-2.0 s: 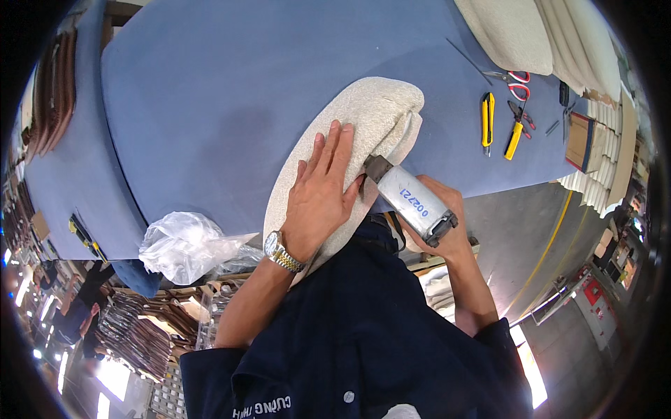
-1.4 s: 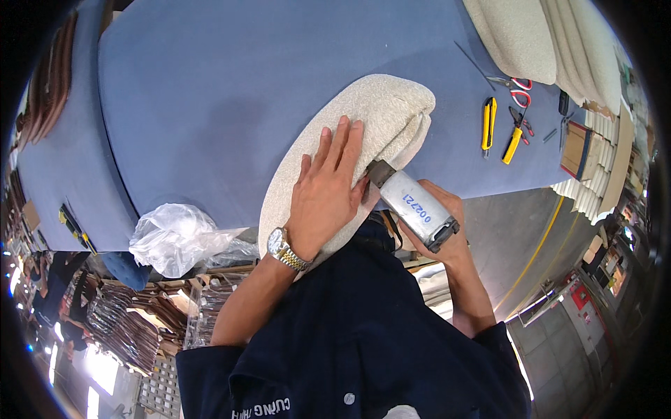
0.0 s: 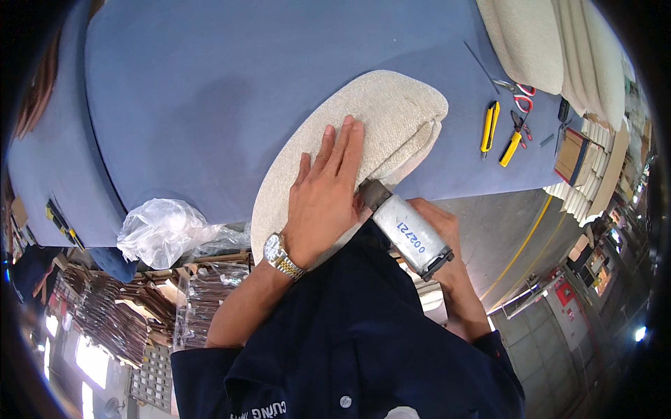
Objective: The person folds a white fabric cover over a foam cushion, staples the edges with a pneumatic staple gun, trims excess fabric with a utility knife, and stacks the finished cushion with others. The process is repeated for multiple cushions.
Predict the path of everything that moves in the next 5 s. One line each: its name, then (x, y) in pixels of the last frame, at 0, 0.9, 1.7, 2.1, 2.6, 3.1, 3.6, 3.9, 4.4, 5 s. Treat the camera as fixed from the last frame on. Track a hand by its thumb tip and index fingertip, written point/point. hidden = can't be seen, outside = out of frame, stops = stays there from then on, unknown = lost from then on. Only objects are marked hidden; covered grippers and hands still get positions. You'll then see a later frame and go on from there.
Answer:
cream fabric-covered cushion: (351, 155) (349, 157) (343, 171) (347, 164) (343, 166) (343, 167) (334, 171) (330, 173) (335, 178) (339, 168)
silver pneumatic staple gun: (407, 228) (399, 225) (395, 218) (388, 234) (384, 237) (383, 241) (393, 236) (394, 236) (380, 240) (373, 246)
left hand: (361, 197)/(357, 121) (359, 197)/(358, 121) (337, 205)/(323, 150) (334, 208)/(321, 152) (330, 209)/(321, 151) (328, 209)/(324, 153) (337, 213)/(330, 153) (336, 205)/(335, 153) (307, 178)/(304, 139) (318, 224)/(299, 173)
right hand: (389, 242)/(397, 211) (380, 243)/(389, 213) (381, 229)/(386, 211) (374, 244)/(382, 221) (371, 250)/(378, 227) (369, 255)/(377, 229) (377, 247)/(381, 228) (377, 250)/(382, 229) (366, 247)/(369, 209) (360, 254)/(363, 214)

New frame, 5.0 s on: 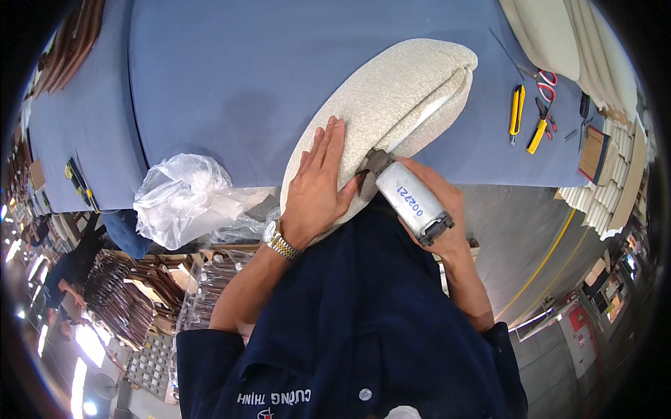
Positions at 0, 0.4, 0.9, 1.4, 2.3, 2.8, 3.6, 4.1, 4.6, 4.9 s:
cream fabric-covered cushion: (377, 120) (375, 117) (377, 117) (376, 120) (370, 124) (365, 132) (368, 129) stops
silver pneumatic staple gun: (410, 197) (404, 199) (395, 206) (393, 213) (385, 221) (399, 197) (385, 218) (377, 226) (370, 231) (369, 227)
left hand: (351, 180)/(338, 120) (346, 180)/(339, 119) (348, 180)/(339, 119) (350, 184)/(341, 123) (347, 178)/(346, 120) (333, 141)/(333, 108) (343, 194)/(327, 138) (340, 193)/(325, 138) stops
right hand: (395, 206)/(401, 160) (390, 209)/(394, 164) (382, 218)/(388, 167) (381, 224)/(384, 174) (374, 229)/(376, 184) (383, 210)/(383, 171) (369, 225)/(373, 185) (363, 234)/(368, 190) (357, 238)/(361, 193) (354, 235)/(359, 189)

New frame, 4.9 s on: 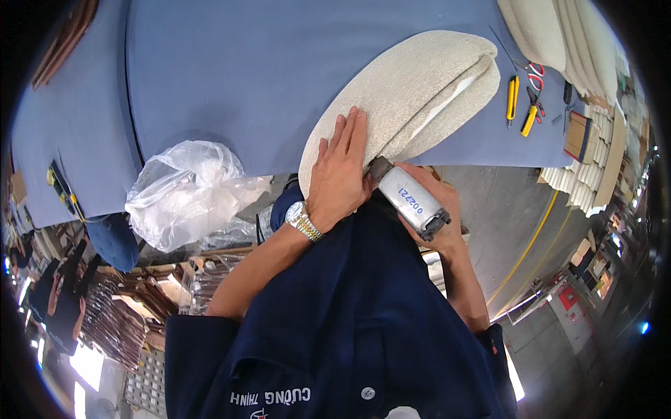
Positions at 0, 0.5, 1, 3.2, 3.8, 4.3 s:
cream fabric-covered cushion: (398, 103) (399, 104) (393, 108) (390, 126) (389, 120) (387, 116)
silver pneumatic staple gun: (411, 199) (404, 206) (403, 197) (391, 216) (382, 217) (374, 222)
left hand: (367, 172)/(359, 112) (365, 175)/(363, 108) (360, 186)/(338, 118) (350, 204)/(333, 136) (339, 191)/(326, 139) (336, 190)/(320, 139)
right hand: (396, 209)/(398, 163) (390, 222)/(391, 171) (391, 204)/(390, 164) (379, 225)/(380, 189) (373, 222)/(372, 187) (366, 226)/(367, 187)

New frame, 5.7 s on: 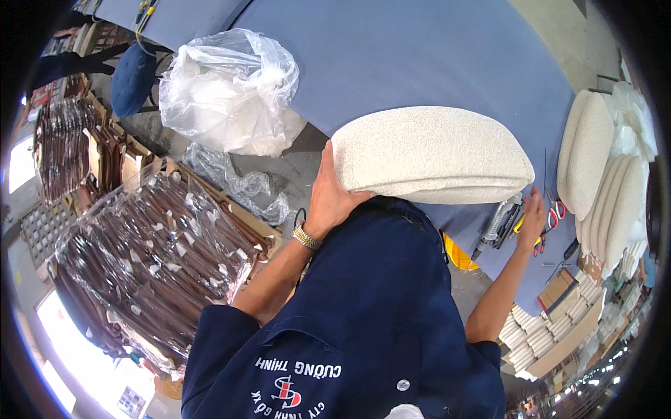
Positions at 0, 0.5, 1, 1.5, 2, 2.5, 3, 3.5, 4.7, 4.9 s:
cream fabric-covered cushion: (430, 155) (430, 160) (440, 108) (466, 101) (492, 89) (491, 87) (489, 86) (488, 86) (500, 91) (498, 94)
yellow utility knife: (520, 223) (520, 223) (529, 220) (555, 212) (562, 81) (551, 69) (540, 71) (538, 65) (539, 150) (561, 129)
left hand: (373, 193)/(328, 142) (319, 120)/(302, 107) (459, 43)/(437, 7) (482, 34)/(461, 18) (501, 44)/(489, 30) (503, 52)/(482, 42) (492, 35)/(482, 36) (490, 35)/(481, 37) (485, 28)/(484, 32) (483, 25)/(481, 30)
right hand: (530, 197)/(531, 190) (486, 152)/(488, 146) (516, 220)/(527, 223) (555, 201)/(553, 201) (550, 72)/(550, 65) (536, 58)/(536, 49) (522, 58)/(524, 50) (518, 53)/(521, 43) (517, 134)/(524, 120) (538, 108)/(542, 97)

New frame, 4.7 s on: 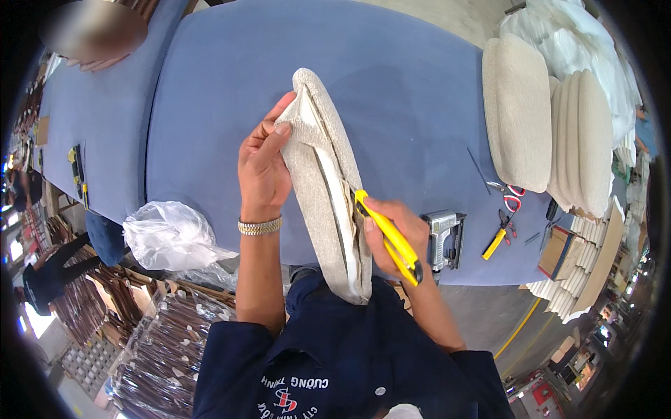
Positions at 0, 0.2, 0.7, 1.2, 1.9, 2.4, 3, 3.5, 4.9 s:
cream fabric-covered cushion: (328, 189) (330, 187) (326, 188) (323, 190) (325, 188) (335, 187) (336, 194) (331, 185) (353, 182)
yellow utility knife: (389, 237) (405, 202) (368, 162) (377, 206) (387, 220) (391, 239) (400, 296) (401, 292) (409, 321)
strip of cream fabric: (295, 120) (292, 120) (295, 118) (290, 136) (296, 135) (308, 140) (371, 200) (325, 198) (347, 204)
left hand: (280, 124)/(279, 136) (280, 119)/(278, 132) (281, 123)/(277, 135) (264, 119)/(268, 131) (334, 160)/(320, 163) (316, 158)/(320, 150) (350, 213)/(344, 209) (365, 226)/(343, 238) (347, 209)/(354, 208)
right hand: (369, 218)/(369, 201) (376, 181)/(377, 162) (343, 142)/(342, 124) (354, 187)/(354, 172) (362, 198)/(364, 183) (368, 218)/(370, 203) (380, 276)/(384, 264) (379, 269)/(382, 258) (387, 305)/(392, 298)

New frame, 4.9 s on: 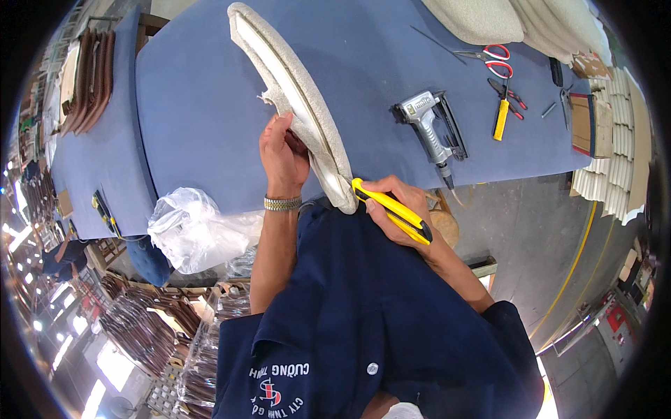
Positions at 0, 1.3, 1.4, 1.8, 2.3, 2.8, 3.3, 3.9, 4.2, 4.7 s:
cream fabric-covered cushion: (302, 100) (311, 91) (308, 91) (315, 88) (366, 93) (366, 93) (366, 93) (366, 93) (358, 98) (318, 119)
yellow utility knife: (393, 211) (388, 211) (385, 213) (393, 222) (443, 185) (483, 118) stops
strip of cream fabric: (283, 110) (303, 152) (302, 155) (314, 152) (311, 139) (347, 181) (405, 239) (506, 199) hidden hidden
left hand: (285, 114)/(294, 112) (316, 151)/(322, 167) (316, 149)/(322, 165) (314, 146)/(322, 158) (303, 133)/(312, 139) (375, 202)/(358, 212) (395, 229)/(394, 225) (325, 184)/(343, 181) (306, 164)/(321, 160) (248, 164)/(258, 168)
right hand: (368, 202)/(369, 191) (367, 198)/(369, 184) (366, 200)/(368, 187) (373, 209)/(376, 197) (430, 173)/(429, 166) (458, 147)/(454, 124) (424, 242)/(423, 242) (521, 198)/(524, 196) (524, 162)/(521, 154) (375, 40)/(373, 45)

